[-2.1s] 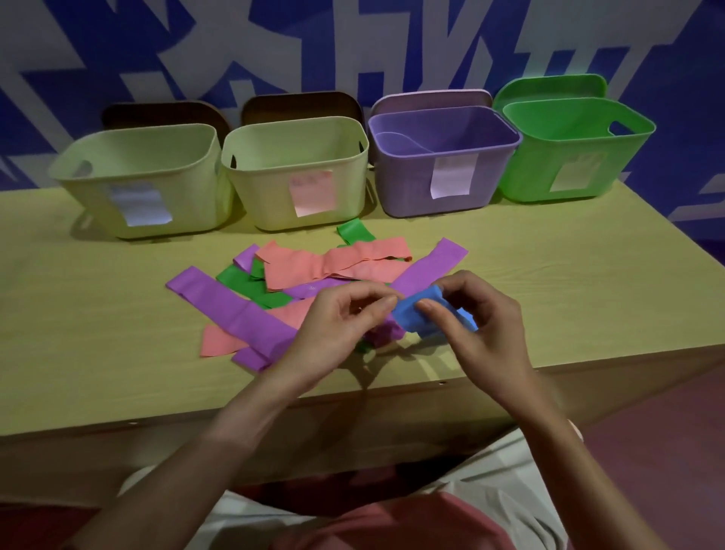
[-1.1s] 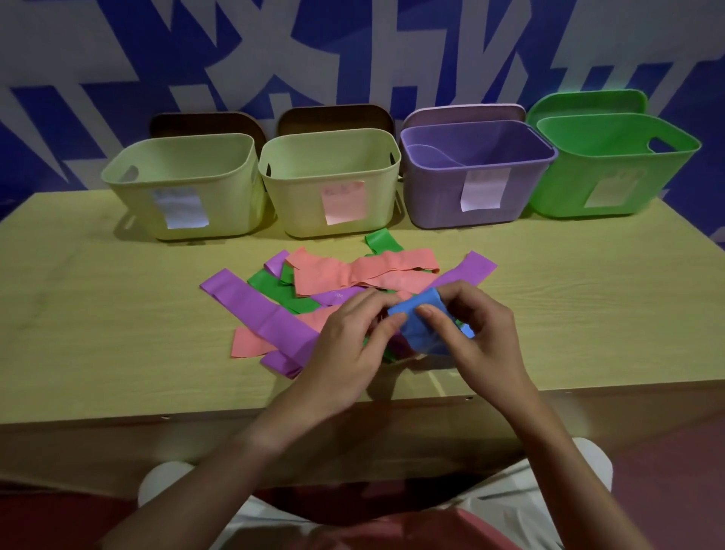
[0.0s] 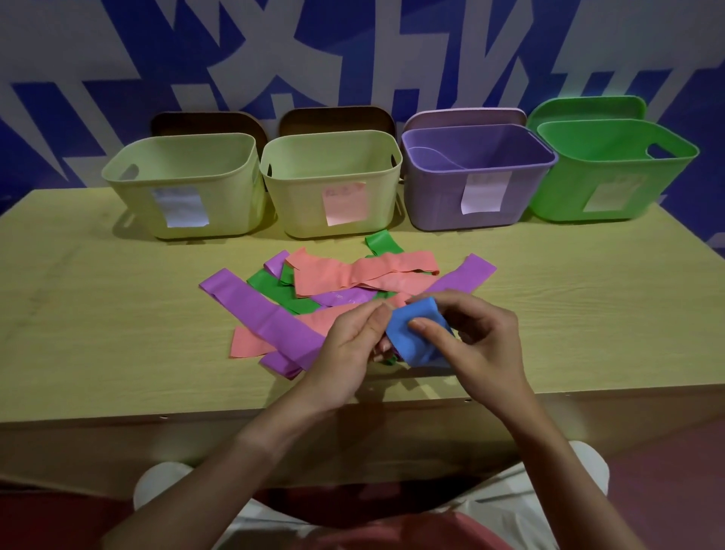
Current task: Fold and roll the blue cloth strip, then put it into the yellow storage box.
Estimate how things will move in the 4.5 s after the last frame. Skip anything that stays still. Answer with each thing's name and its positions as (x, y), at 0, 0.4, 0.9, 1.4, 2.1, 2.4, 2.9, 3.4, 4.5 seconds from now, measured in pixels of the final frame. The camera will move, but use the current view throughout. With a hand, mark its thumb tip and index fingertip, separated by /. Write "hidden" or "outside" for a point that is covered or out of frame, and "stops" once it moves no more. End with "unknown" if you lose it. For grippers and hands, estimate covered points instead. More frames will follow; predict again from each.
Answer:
blue cloth strip: (415, 330) (412, 333) (405, 327) (399, 330) (404, 336) (400, 327) (401, 319) (402, 311) (407, 314)
left hand: (390, 305)/(400, 335) (395, 314)/(397, 337) (382, 291)/(383, 325) (378, 301)/(375, 331) (383, 302)/(389, 334) (372, 288)/(361, 329) (379, 296)/(377, 326) (369, 272)/(380, 304) (372, 283)/(370, 317)
right hand: (410, 319)/(412, 302) (404, 319)/(407, 313) (405, 308)/(400, 302) (394, 319)/(393, 305) (395, 323)/(394, 311) (397, 315)/(395, 291) (386, 319)/(395, 288) (398, 295)/(386, 292) (403, 298)/(406, 268)

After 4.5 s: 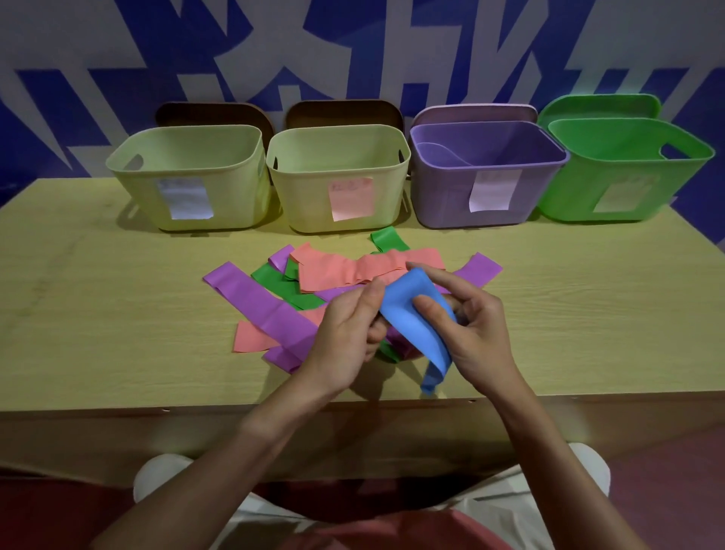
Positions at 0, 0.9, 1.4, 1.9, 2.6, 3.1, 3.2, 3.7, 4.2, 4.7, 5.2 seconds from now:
blue cloth strip: (413, 313) (412, 310) (412, 301) (416, 300) (418, 300) (428, 310) (430, 310) (423, 300) (429, 304) (407, 283) (404, 296)
left hand: (378, 281)/(376, 315) (379, 279)/(381, 310) (379, 261)/(381, 300) (384, 273)/(371, 310) (385, 277)/(386, 307) (393, 276)/(399, 315) (398, 289)/(401, 312) (388, 283)/(399, 322) (395, 280)/(413, 311) (379, 273)/(392, 309) (389, 284)/(389, 329)
right hand: (410, 296)/(414, 266) (408, 300)/(413, 274) (406, 285)/(401, 269) (414, 291)/(412, 252) (417, 292)/(414, 257) (420, 292)/(425, 271) (420, 293)/(425, 272) (420, 299)/(425, 259) (427, 303)/(427, 275) (417, 296)/(426, 269) (412, 303)/(421, 273)

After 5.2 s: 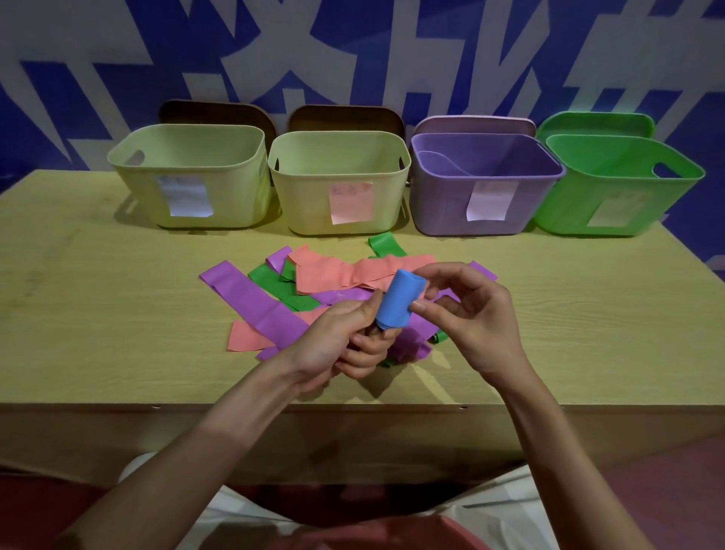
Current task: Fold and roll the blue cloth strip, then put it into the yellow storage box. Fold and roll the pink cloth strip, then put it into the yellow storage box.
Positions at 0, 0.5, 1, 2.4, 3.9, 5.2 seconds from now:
blue cloth strip: (400, 299) (398, 292) (366, 282) (216, 160) hidden hidden
pink cloth strip: (360, 272) (360, 272) (360, 272) (360, 272) (360, 272) (343, 268)
left hand: (386, 287)/(384, 332) (387, 294)/(385, 318) (373, 302)/(356, 269) (219, 162)/(208, 158) (197, 104)/(193, 97) (306, 256)/(302, 252)
right hand: (407, 307)/(418, 277) (419, 292)/(410, 282) (378, 277)/(371, 273) (237, 139)/(245, 129) (247, 107)/(254, 97) (355, 286)/(355, 248)

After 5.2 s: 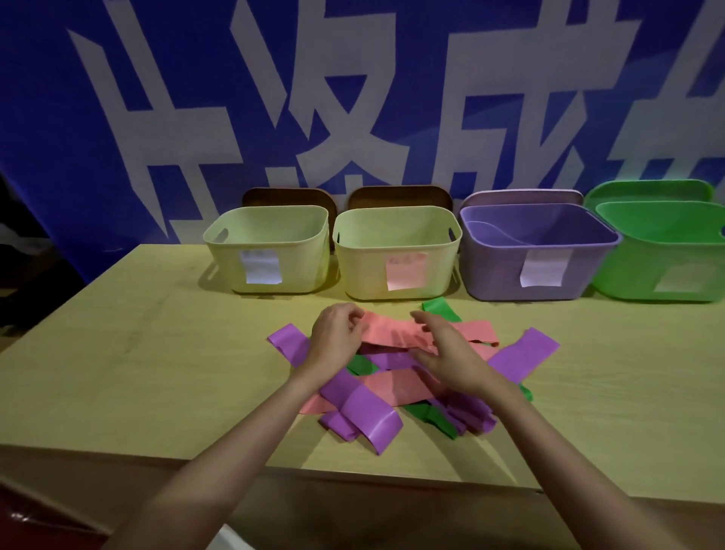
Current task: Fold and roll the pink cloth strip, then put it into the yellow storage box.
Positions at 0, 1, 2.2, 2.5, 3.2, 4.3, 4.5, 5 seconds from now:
pink cloth strip: (399, 332) (391, 296) (565, 343) (545, 368) (580, 367) (590, 378) stops
left hand: (365, 320)/(362, 317) (330, 218)/(330, 208) (469, 291)/(474, 292) (501, 311)/(516, 309) (579, 323)/(583, 323) (593, 454)/(583, 446) (591, 454)/(583, 447) (589, 468)/(578, 447)
right hand: (413, 351)/(412, 313) (436, 344)/(436, 343) (679, 398)/(686, 377) (650, 449)/(627, 438) (607, 435)/(583, 428) (614, 463)/(617, 452) (618, 462)/(619, 457) (621, 466)/(618, 461)

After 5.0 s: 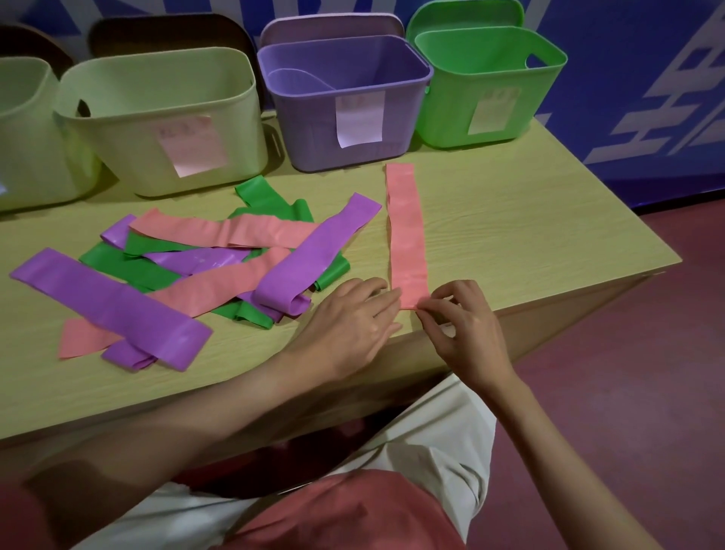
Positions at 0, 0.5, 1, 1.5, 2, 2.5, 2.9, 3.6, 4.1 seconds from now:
pink cloth strip: (406, 235) (405, 234) (407, 233) (407, 231) (407, 226) (406, 225) (406, 220) (378, 273) (352, 275)
left hand: (396, 317)/(392, 301) (393, 327)/(391, 289) (392, 329)/(392, 278) (400, 313)/(392, 271) (396, 294)/(391, 286) (391, 294)/(388, 285) (396, 281)/(392, 276) (353, 284)/(365, 277) (324, 262)/(338, 264)
right hand: (423, 307)/(423, 303) (422, 303)/(421, 294) (416, 291)/(418, 292) (410, 279)/(434, 272) (407, 271)/(439, 261) (424, 294)/(421, 285) (415, 276)/(420, 277) (378, 284)/(380, 272) (360, 263)/(355, 251)

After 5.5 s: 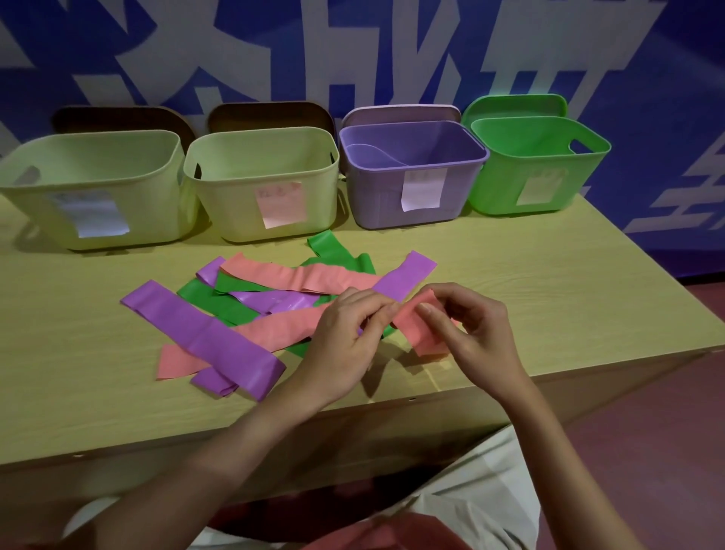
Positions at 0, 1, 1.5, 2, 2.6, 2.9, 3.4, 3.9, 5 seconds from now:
left hand: (398, 303)/(403, 314) (397, 303)/(390, 309) (386, 298)/(386, 328) (397, 307)/(397, 319) (400, 300)/(393, 337) (407, 309)/(401, 332) (395, 303)/(391, 330) (412, 313)/(402, 329) (402, 310)/(393, 316)

